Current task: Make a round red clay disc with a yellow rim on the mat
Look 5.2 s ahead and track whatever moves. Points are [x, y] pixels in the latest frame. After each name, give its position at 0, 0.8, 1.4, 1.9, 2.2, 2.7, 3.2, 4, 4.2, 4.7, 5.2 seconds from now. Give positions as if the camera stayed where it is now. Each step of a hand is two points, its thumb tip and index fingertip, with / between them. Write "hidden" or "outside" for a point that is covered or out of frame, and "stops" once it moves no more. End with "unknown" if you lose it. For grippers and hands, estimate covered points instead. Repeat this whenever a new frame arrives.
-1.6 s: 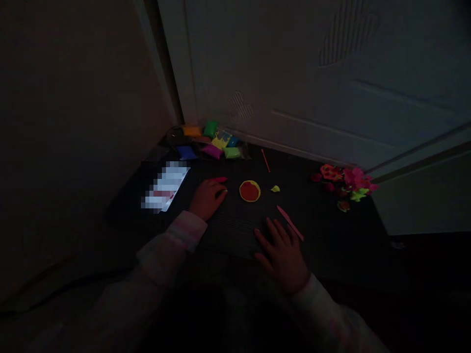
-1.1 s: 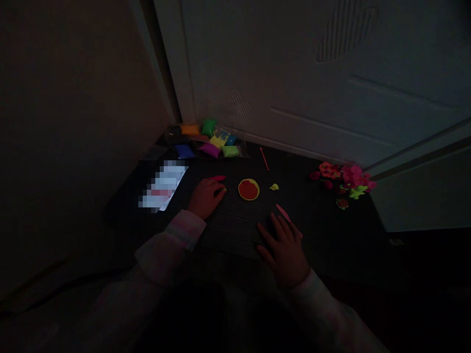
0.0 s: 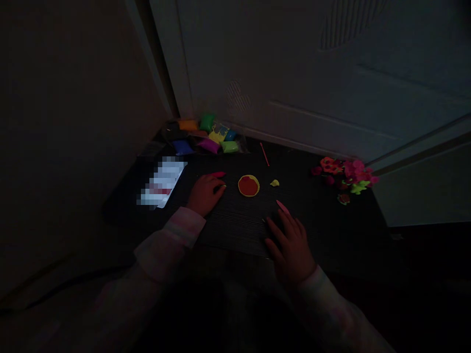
small green clay piece: [263, 220] hidden hidden hidden hidden hidden [271, 224] [248, 167] stops
left hand: [225, 187]/[226, 186] [225, 187]/[226, 186] [225, 187]/[226, 186] [225, 187]/[226, 186] [225, 188]/[226, 184] [227, 187]/[229, 185] [228, 187]/[229, 185] [248, 170]/[249, 167] stops
right hand: [268, 239]/[267, 220] [267, 238]/[264, 222] [270, 242]/[266, 225] [273, 242]/[269, 229] [277, 245]/[272, 229] [274, 227]/[268, 224] [273, 222]/[269, 220] [251, 170]/[248, 168] [250, 171]/[247, 170] [254, 170]/[250, 168] [250, 172]/[249, 172]

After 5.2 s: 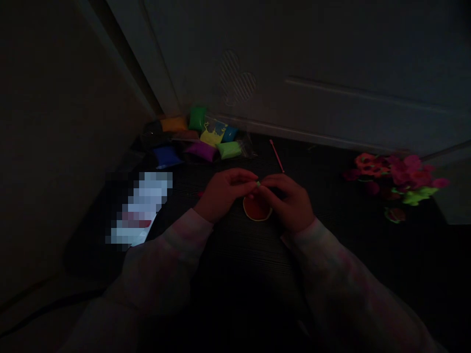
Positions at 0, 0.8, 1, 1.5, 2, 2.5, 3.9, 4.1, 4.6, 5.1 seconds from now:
left hand: [258, 186]/[258, 179] [260, 187]/[260, 185] [260, 188]/[261, 184] [253, 183]/[253, 182] [251, 185]/[251, 184] [251, 187]/[251, 186] [250, 186]/[251, 186] [249, 185]/[251, 185] [249, 186]/[251, 186] [252, 192]/[252, 191]
right hand: [260, 190]/[258, 189] [263, 188]/[261, 188] [263, 188]/[261, 188] [262, 192]/[260, 185] [257, 197]/[257, 193] [256, 196]/[257, 192] [253, 198]/[254, 196] [252, 199]/[253, 197] [253, 200]/[255, 198] [257, 199]/[258, 195]

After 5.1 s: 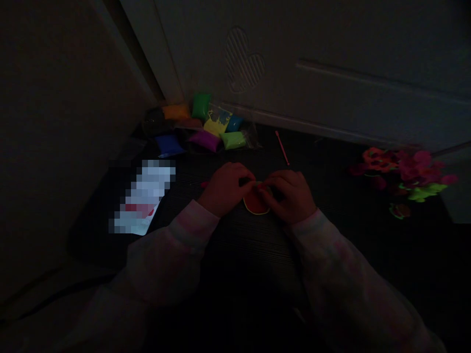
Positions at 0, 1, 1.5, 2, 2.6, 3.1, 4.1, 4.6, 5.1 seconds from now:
left hand: [255, 183]/[255, 183] [254, 181]/[254, 182] [251, 181]/[253, 181] [253, 186]/[257, 184] [255, 184]/[257, 184] [255, 183]/[256, 183] [258, 180]/[261, 179] [259, 179]/[261, 179] [252, 170]/[256, 164]

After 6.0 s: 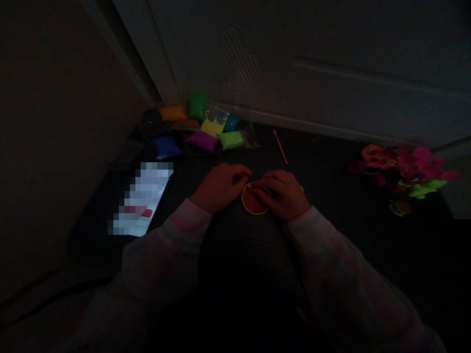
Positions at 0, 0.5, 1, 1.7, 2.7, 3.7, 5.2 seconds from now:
left hand: [247, 180]/[252, 177] [247, 182]/[253, 179] [249, 184]/[253, 178] [238, 181]/[234, 174] [223, 184]/[226, 177] outside/[249, 352] [229, 173]/[229, 169]
right hand: [255, 192]/[254, 187] [255, 191]/[254, 187] [255, 192]/[254, 187] [259, 192]/[255, 177] [265, 185]/[261, 175] outside [270, 243]/[251, 231]

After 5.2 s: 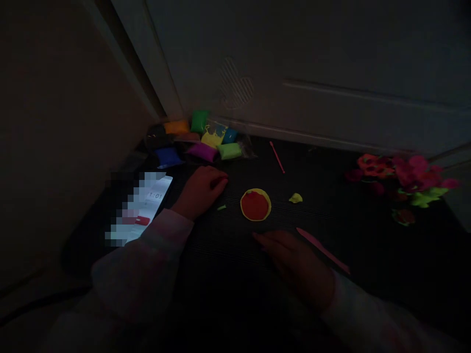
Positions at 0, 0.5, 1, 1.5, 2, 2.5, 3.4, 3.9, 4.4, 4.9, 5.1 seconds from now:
small red clay piece: hidden hidden hidden [282, 236] [282, 239] [286, 238] [275, 230] [276, 232] [271, 229] [276, 240] [272, 227]
left hand: [227, 182]/[228, 179] [279, 231]/[284, 226] [286, 241]/[295, 239] [283, 242]/[285, 246] [282, 241]/[285, 245] [281, 240]/[280, 244] [251, 209]/[254, 204] [272, 237]/[278, 233] [266, 228]/[269, 226] [219, 182]/[216, 178] [219, 182]/[217, 180]
right hand: [269, 254]/[249, 241] [288, 250]/[282, 246] [289, 247]/[280, 239] [281, 246]/[279, 237] [288, 246]/[283, 239] [302, 243]/[297, 238] [279, 238]/[268, 230] [282, 227]/[272, 240] [278, 232]/[270, 235] [277, 244]/[272, 240] [280, 239]/[268, 228]

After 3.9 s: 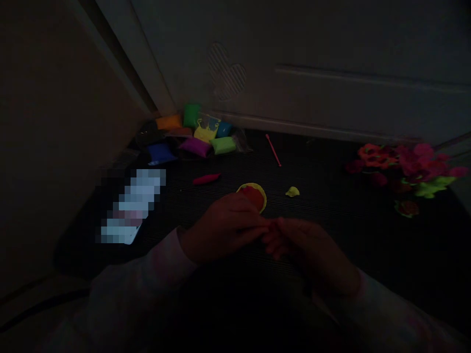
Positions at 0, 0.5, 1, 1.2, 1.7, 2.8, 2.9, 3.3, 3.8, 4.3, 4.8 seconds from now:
left hand: [264, 231]/[272, 227] [259, 223]/[262, 220] [212, 177]/[209, 174] stops
right hand: [275, 221]/[265, 235] [271, 226]/[264, 230] [270, 239]/[266, 235] [274, 234]/[261, 222] [273, 234]/[275, 248] [261, 265]/[251, 252] [259, 276]/[251, 258] [261, 291]/[251, 260] [268, 297]/[255, 264] [270, 299]/[256, 266] [269, 301]/[252, 266]

